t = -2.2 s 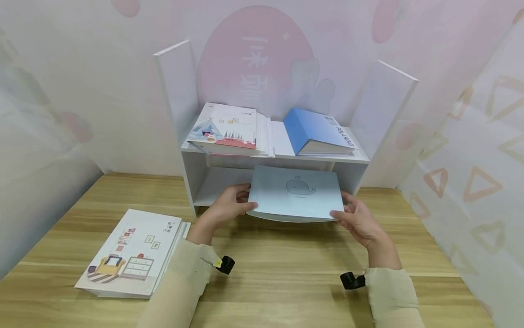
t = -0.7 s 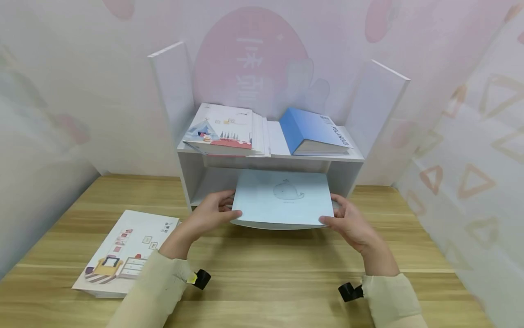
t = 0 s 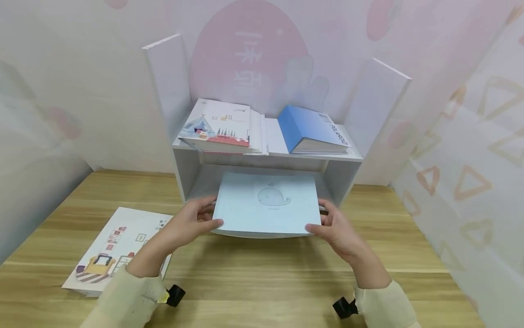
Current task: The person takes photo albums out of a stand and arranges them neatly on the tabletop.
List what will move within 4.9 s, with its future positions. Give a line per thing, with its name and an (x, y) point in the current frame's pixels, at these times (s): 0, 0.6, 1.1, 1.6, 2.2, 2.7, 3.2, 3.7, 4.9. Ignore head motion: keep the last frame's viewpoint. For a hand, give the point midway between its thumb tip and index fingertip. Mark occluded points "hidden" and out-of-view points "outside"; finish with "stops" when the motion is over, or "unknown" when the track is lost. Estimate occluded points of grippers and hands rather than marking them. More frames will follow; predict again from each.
light blue whale album stack: (267, 204) (258, 211) (250, 218) (242, 226) (234, 231) (225, 239) (219, 245) (216, 249) (214, 252)
left hand: (216, 207) (206, 213) (198, 221) (188, 227) (179, 235) (169, 244) (163, 249) (161, 253) (161, 255)
right hand: (301, 213) (293, 221) (286, 227) (277, 234) (270, 237) (261, 243) (254, 251) (252, 255) (260, 258)

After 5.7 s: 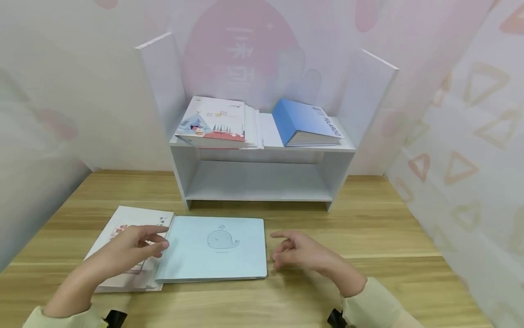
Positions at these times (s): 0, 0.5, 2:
left hand: (164, 237) (166, 208) (177, 138)
right hand: (266, 243) (278, 208) (259, 148)

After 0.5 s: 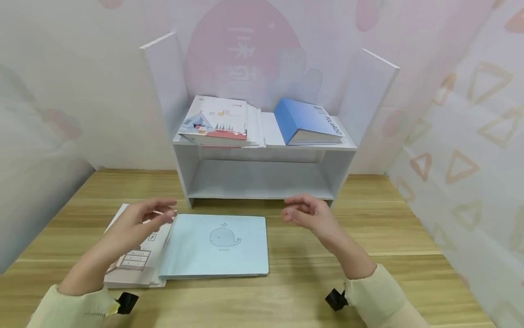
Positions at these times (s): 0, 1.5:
left hand: (169, 206) (181, 137)
right hand: (280, 206) (261, 147)

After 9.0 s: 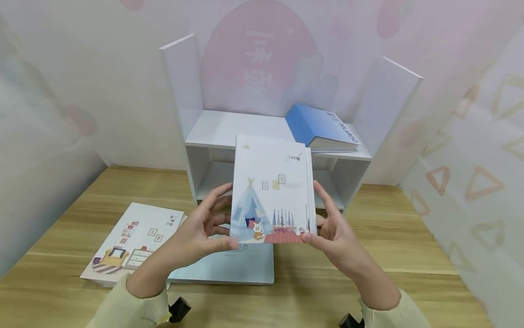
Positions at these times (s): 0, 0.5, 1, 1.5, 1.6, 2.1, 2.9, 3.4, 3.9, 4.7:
white tent-cover album stack: (273, 190) (277, 199) (283, 206) (290, 211) (291, 212) (298, 219) (309, 230) (308, 237) (307, 242) (305, 248)
left hand: (232, 211) (237, 219) (246, 224) (254, 228) (256, 228) (263, 232) (276, 240) (274, 247) (274, 251) (272, 257)
right hand: (301, 207) (306, 215) (310, 220) (315, 225) (316, 226) (321, 231) (332, 241) (332, 247) (329, 250) (326, 255)

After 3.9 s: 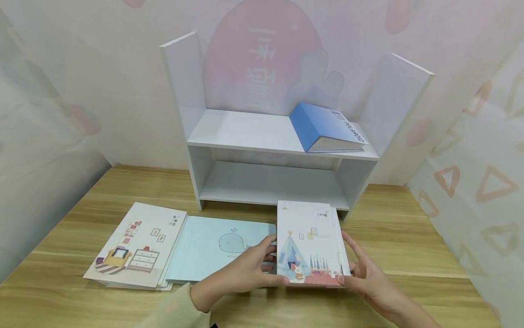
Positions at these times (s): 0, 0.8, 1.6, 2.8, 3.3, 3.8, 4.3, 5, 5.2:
white tent-cover album stack: (311, 244) (309, 250) (307, 252) (311, 255) stops
left hand: (277, 253) (276, 259) (273, 261) (276, 262) (274, 260) (273, 254) (264, 235) (267, 191) (270, 177)
right hand: (334, 253) (330, 257) (328, 259) (329, 267) (332, 272) (338, 261) (359, 227) (373, 190) (373, 180)

